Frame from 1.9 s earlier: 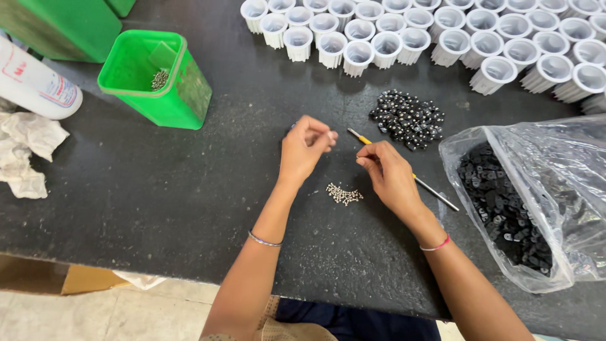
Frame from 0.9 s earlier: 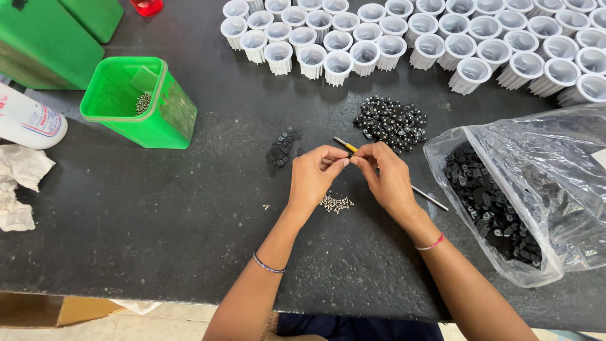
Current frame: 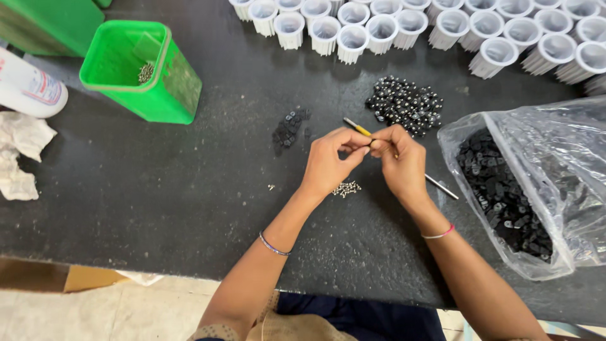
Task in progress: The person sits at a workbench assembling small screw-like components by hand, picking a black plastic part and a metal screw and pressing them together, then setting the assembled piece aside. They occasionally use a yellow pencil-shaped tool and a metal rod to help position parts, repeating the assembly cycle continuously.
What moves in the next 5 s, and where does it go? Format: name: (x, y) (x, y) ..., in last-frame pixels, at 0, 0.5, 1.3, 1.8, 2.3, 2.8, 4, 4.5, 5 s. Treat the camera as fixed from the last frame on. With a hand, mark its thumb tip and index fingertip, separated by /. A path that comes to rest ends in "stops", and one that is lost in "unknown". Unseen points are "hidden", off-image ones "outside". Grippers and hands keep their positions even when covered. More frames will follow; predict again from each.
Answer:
pile of small metal screws: (346, 189) (337, 182) (347, 173) (353, 167) (358, 166) stops
small black plastic part: (370, 144) (323, 107) (317, 107) (315, 106) (328, 117) (361, 139) (361, 141) (368, 146) hidden
left hand: (364, 149)/(366, 140) (318, 112)/(317, 109) (316, 110)/(317, 106) (314, 110)/(317, 103) (325, 121)/(328, 114) (357, 141)/(359, 136) (357, 146)/(357, 142) (366, 151)/(366, 146) (310, 116)/(304, 103)
right hand: (376, 140)/(374, 140) (327, 190)/(325, 168) (348, 161)/(337, 154) (354, 169)/(351, 159) (372, 151)/(369, 142) (366, 149)/(366, 145) (368, 142)/(369, 134) (372, 145)/(371, 141) (404, 116)/(410, 103)

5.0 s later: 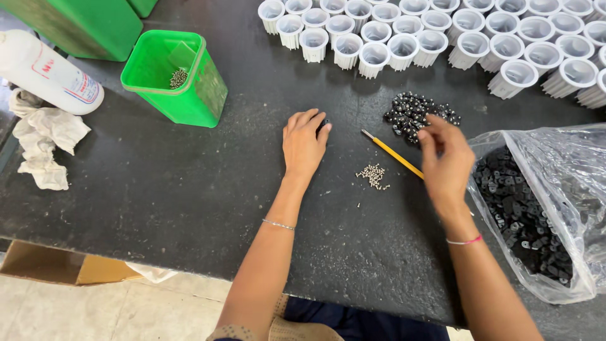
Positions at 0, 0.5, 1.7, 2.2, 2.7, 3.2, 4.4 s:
small black plastic part: hidden hidden (359, 146) (370, 154) (375, 155) (379, 155) (373, 151)
left hand: (327, 127)/(322, 114) (341, 143)/(338, 138) (357, 150)/(358, 142) (367, 157)/(365, 152) (371, 159)/(369, 152) (374, 160)/(373, 155) (367, 153)/(367, 147)
right hand: (422, 132)/(428, 119) (382, 168)/(379, 159) (373, 165)/(376, 161) (376, 158)/(382, 154) (381, 156)/(387, 153) stops

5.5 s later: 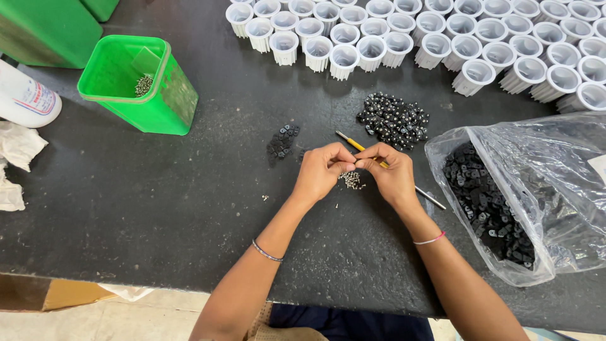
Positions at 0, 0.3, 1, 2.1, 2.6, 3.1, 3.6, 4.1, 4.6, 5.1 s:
small black plastic part: hidden hidden hidden (344, 149) (350, 153) (352, 155) (339, 136) (329, 133) (333, 137) (347, 149)
left hand: (352, 165)/(349, 161) (349, 161)/(347, 157) (299, 133)/(295, 123) (339, 152)/(340, 143) (346, 156)/(344, 151) (348, 157)/(348, 152) (335, 141)/(335, 136) (327, 138)/(328, 130) (331, 143)/(332, 133) (345, 155)/(343, 150)
right hand: (359, 162)/(359, 156) (357, 159)/(356, 152) (371, 145)/(371, 136) (353, 158)/(356, 153) (355, 157)/(361, 151) (357, 156)/(358, 149) (353, 161)/(348, 153) (341, 169)/(334, 163) (339, 169)/(339, 164) (354, 152)/(359, 148)

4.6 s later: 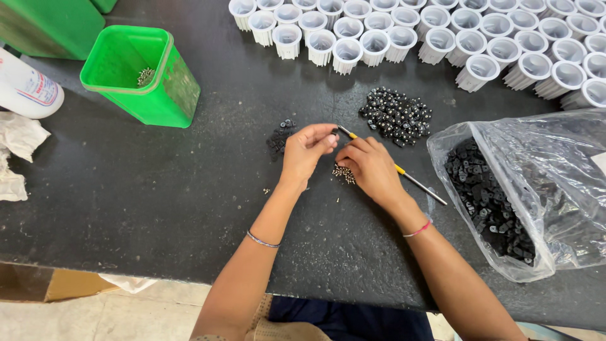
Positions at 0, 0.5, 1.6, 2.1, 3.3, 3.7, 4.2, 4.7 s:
small black plastic part: (335, 132) (349, 144) hidden hidden hidden hidden hidden hidden
small black plastic part: hidden hidden hidden hidden (340, 125) (347, 133) (355, 148) (356, 150)
left hand: (333, 138)/(334, 127) (346, 150)/(344, 144) (279, 115)/(279, 110) (293, 126)/(294, 122) (336, 128)/(336, 123) (345, 138)/(343, 131) (349, 150)/(348, 146) (350, 152)/(351, 148)
right hand: (340, 164)/(341, 159) (355, 146)/(361, 143) (408, 120)/(420, 108) (360, 148)/(361, 142) (350, 152)/(352, 148) (370, 139)/(370, 132) (360, 152)/(363, 146) (361, 155)/(363, 143)

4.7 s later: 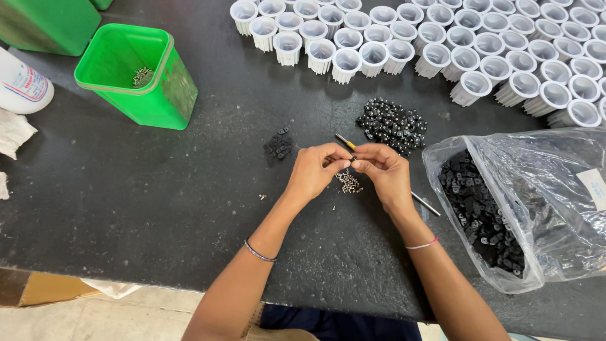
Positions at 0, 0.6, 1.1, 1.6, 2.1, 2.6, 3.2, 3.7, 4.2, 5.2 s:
small black plastic part: (352, 159) (355, 163) (333, 141) (343, 145) (353, 154) (356, 161) (357, 162) hidden hidden hidden
left hand: (346, 161)/(347, 157) (350, 165)/(351, 158) (327, 142)/(324, 140) (339, 149)/(343, 142) (349, 159)/(349, 153) (351, 164)/(351, 159) (353, 165)/(354, 160) (295, 126)/(293, 112) (267, 119)/(268, 112) (293, 126)/(287, 127)
right hand: (357, 164)/(359, 152) (359, 162)/(361, 156) (349, 173)/(346, 166) (354, 159)/(357, 153) (358, 157)/(360, 153) (359, 161)/(359, 156) (359, 161)/(361, 158) (402, 136)/(407, 117) (370, 145)/(389, 117) (375, 152)/(373, 144)

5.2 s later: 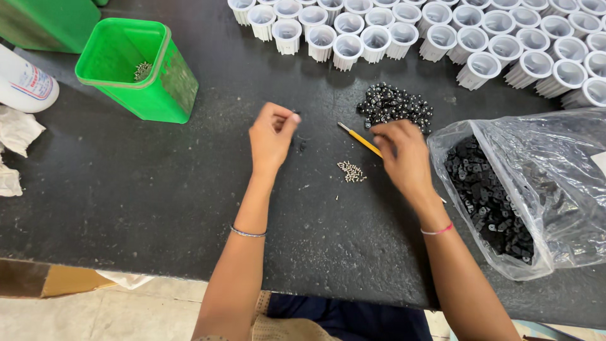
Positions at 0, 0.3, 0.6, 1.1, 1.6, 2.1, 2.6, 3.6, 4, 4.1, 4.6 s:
small black plastic part: (296, 113) (321, 126) (327, 128) (329, 131) (331, 133) (335, 135) (346, 142) (358, 150) (356, 141) (344, 131) (344, 140)
left hand: (295, 116)/(288, 117) (319, 131)/(313, 128) (323, 132)/(321, 128) (325, 135)/(321, 121) (329, 139)/(330, 127) (332, 139)/(333, 131) (342, 144)/(342, 138) (353, 151)/(355, 145) (350, 145)/(352, 137) (341, 135)/(343, 130) (341, 141)/(341, 136)
right hand: (379, 140)/(377, 131) (354, 165)/(350, 155) (351, 167)/(348, 160) (355, 164)/(348, 156) (349, 157)/(351, 152) (364, 144)/(361, 136) (361, 145)/(361, 140) (361, 151)/(361, 145) (359, 146)/(359, 137) (357, 157)/(355, 149) (348, 166)/(348, 161)

